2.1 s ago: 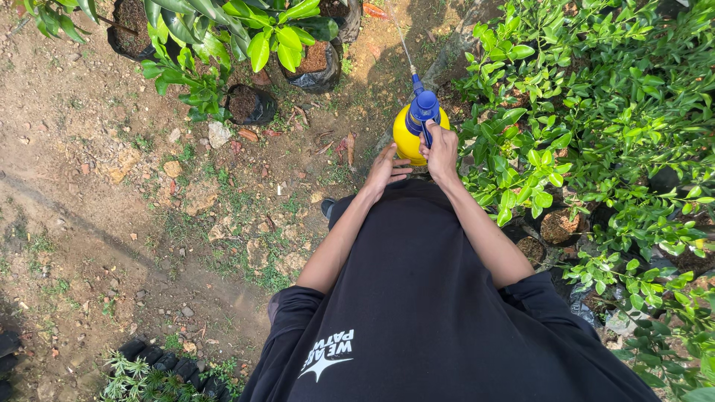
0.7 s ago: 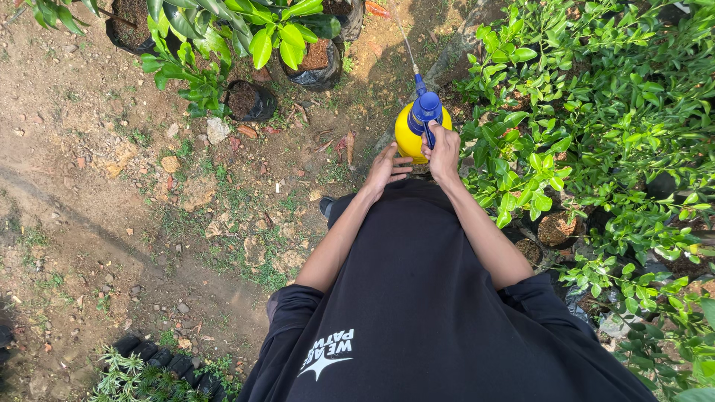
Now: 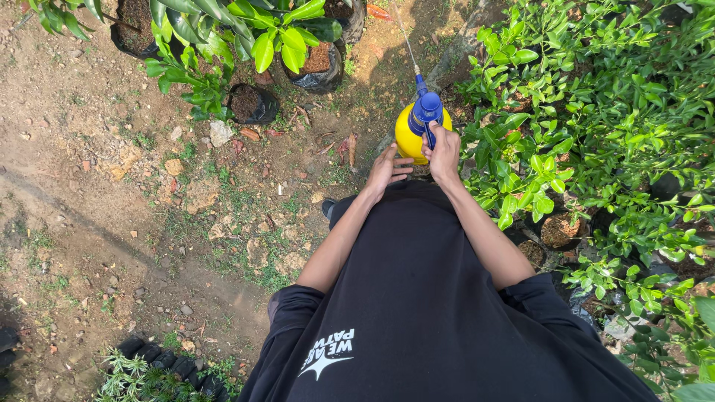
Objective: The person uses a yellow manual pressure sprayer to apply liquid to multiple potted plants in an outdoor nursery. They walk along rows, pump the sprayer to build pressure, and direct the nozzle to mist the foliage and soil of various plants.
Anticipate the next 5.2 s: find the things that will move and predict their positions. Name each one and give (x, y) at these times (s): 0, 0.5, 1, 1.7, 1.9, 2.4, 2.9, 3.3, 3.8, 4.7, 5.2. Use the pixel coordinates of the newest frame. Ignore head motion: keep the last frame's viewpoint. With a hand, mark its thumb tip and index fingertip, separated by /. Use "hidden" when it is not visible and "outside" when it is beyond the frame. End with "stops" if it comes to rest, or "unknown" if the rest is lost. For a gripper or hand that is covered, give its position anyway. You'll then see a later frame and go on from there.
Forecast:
yellow pressure sprayer with blue pump head: (423, 126) (426, 125) (426, 127) (434, 123) (438, 124) (432, 128) (422, 131) (424, 130) (419, 134) (264, 206) (108, 283)
left hand: (396, 137)/(399, 134) (397, 133)/(401, 133) (398, 134)/(404, 133) (407, 135)/(410, 127) (411, 136)/(412, 126) (406, 140)/(412, 135) (398, 137)/(401, 133) (398, 138)/(403, 131) (393, 140)/(397, 136) (244, 180)/(246, 190) (15, 271)/(39, 287)
right hand: (435, 121)/(425, 142) (438, 118)/(428, 140) (436, 119)/(426, 140) (444, 115)/(429, 132) (448, 114)/(433, 132) (440, 119)/(427, 138) (428, 127)/(421, 147) (432, 126)/(423, 148) (427, 126)/(421, 151) (262, 208)/(277, 214) (137, 269)/(138, 263)

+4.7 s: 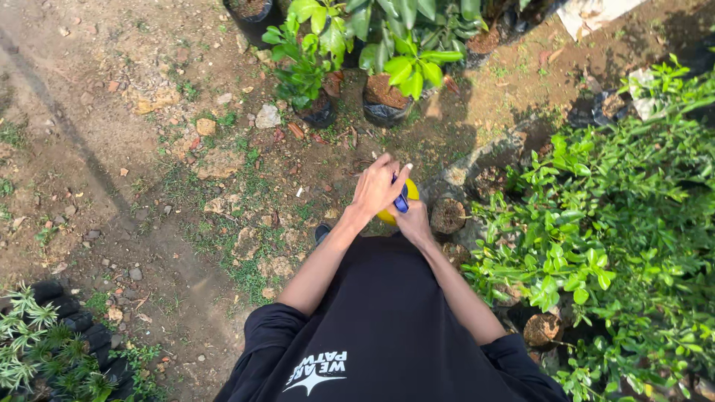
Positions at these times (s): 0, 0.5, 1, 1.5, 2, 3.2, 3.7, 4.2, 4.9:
yellow pressure sprayer with blue pump head: (398, 199) (238, 206) (186, 176) (134, 99) outside (34, 21) (136, 27) (181, 17) outside
left hand: (408, 168)/(395, 178) (220, 153)/(206, 179) (138, 136)/(157, 164) (59, 23)/(74, 70) outside outside outside (168, 1)/(190, 26) outside
right hand: (386, 201)/(393, 212) (240, 206)/(243, 201) (197, 202)/(203, 204) (161, 137)/(169, 142) (129, 67)/(138, 66) (64, 55)/(69, 63) (156, 20)/(140, 34) outside/(174, 5) outside

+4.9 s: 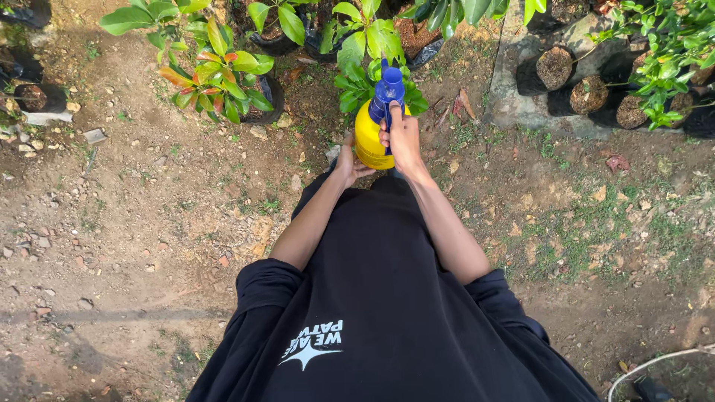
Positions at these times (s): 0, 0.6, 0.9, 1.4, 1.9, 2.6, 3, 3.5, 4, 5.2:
yellow pressure sprayer with blue pump head: (380, 126) (394, 110) (401, 109) (401, 108) (393, 106) (384, 108) (381, 111) (377, 113) (377, 116) (376, 110)
left hand: (350, 123)/(367, 131) (361, 107)/(373, 117) (372, 107)/(389, 117) (372, 108)/(380, 118) (363, 109)/(373, 116) (349, 111)/(362, 119) (345, 111)/(360, 122) (342, 115)/(356, 125) (342, 118)/(358, 127) (338, 112)/(356, 123)
right hand: (394, 99)/(384, 119) (405, 83)/(397, 112) (413, 81)/(405, 108) (411, 76)/(404, 104) (400, 71)/(393, 101) (395, 73)/(388, 101) (395, 78)/(388, 103) (391, 80)/(385, 105) (391, 82)/(384, 104) (394, 77)/(387, 96)

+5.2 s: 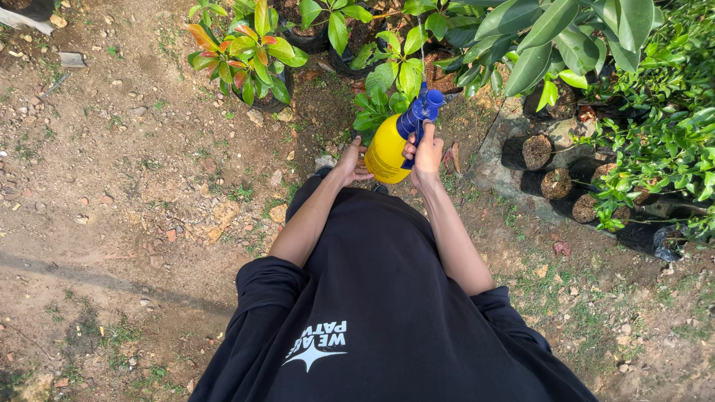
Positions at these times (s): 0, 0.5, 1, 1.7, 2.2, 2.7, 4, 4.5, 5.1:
yellow pressure sprayer with blue pump head: (398, 141) (400, 140) (397, 138) (395, 137) (392, 136) (385, 134) (401, 133) (421, 136) (437, 138)
left hand: (361, 130)/(371, 145) (362, 128)/(373, 144) (360, 128)/(371, 143) (358, 126)/(369, 141) (355, 124)/(365, 138) (349, 120)/(360, 136) (369, 121)/(374, 137) (388, 123)/(387, 137) (402, 129)/(398, 139)
right hand: (428, 119)/(415, 133) (430, 117)/(418, 133) (426, 116)/(415, 132) (424, 115)/(411, 130) (421, 115)/(408, 128) (416, 113)/(403, 127) (431, 114)/(420, 132) (453, 117)/(442, 132) (472, 118)/(460, 134)

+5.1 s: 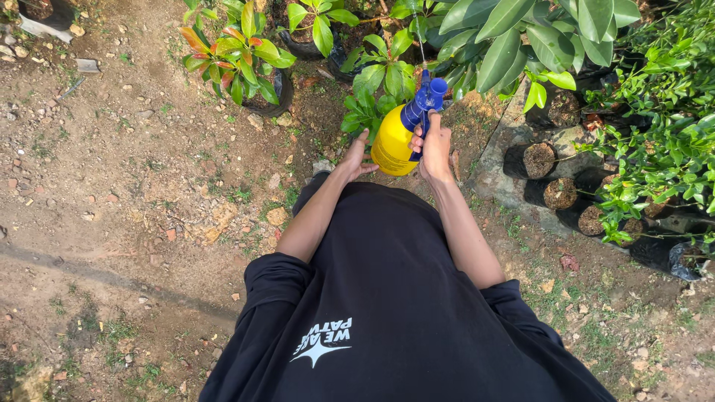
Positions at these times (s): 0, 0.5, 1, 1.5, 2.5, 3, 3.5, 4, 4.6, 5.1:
yellow pressure sprayer with blue pump head: (403, 132) (406, 135) (403, 136) (401, 134) (386, 130) (381, 128) (378, 124) (378, 125) (373, 124) (341, 125)
left hand: (369, 122)/(371, 135) (368, 125)/(372, 138) (370, 130)/(372, 142) (367, 128)/(370, 139) (354, 121)/(360, 135) (349, 120)/(356, 134) (345, 116)/(353, 131) (345, 116)/(353, 131) (338, 113)/(348, 128) (305, 111)/(321, 126)
right hand: (432, 109)/(421, 125) (437, 113)/(425, 128) (434, 115)/(421, 131) (432, 115)/(418, 132) (414, 111)/(399, 130) (408, 109)/(396, 127) (405, 106)/(393, 126) (406, 107)/(393, 126) (402, 107)/(390, 120) (372, 108)/(360, 128)

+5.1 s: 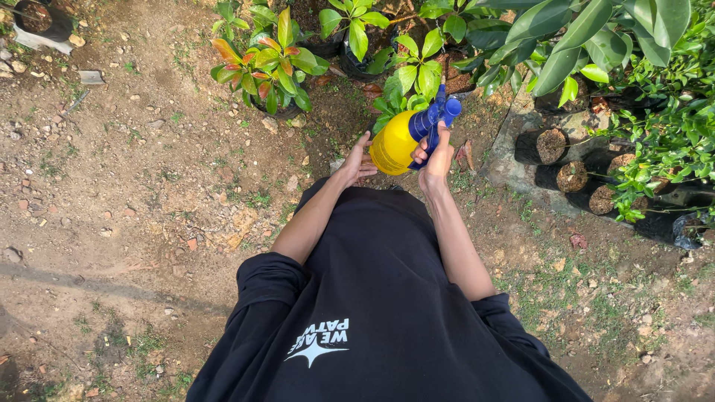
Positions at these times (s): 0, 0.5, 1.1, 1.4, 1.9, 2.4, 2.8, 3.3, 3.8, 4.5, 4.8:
yellow pressure sprayer with blue pump head: (407, 137) (384, 164) (398, 183) (398, 196) (393, 182) (400, 228) (407, 269) (377, 272) (231, 298) (6, 359) (26, 314)
left hand: (371, 126)/(377, 136) (366, 134)/(369, 139) (416, 162)/(406, 164) (425, 182)/(404, 186) (448, 191)/(417, 196) (487, 256)/(437, 267) (417, 239)/(396, 256) (389, 259)/(373, 279) (163, 302)/(182, 321) outside outside
right hand: (445, 122)/(429, 141) (411, 151)/(399, 174) (392, 190)/(396, 207) (391, 203)/(397, 210) (396, 208)/(397, 202) (409, 228)/(414, 227) (393, 266)/(397, 268) (366, 274)/(373, 277) (240, 296)/(250, 292) (82, 337)/(92, 331) (60, 319)/(77, 309)

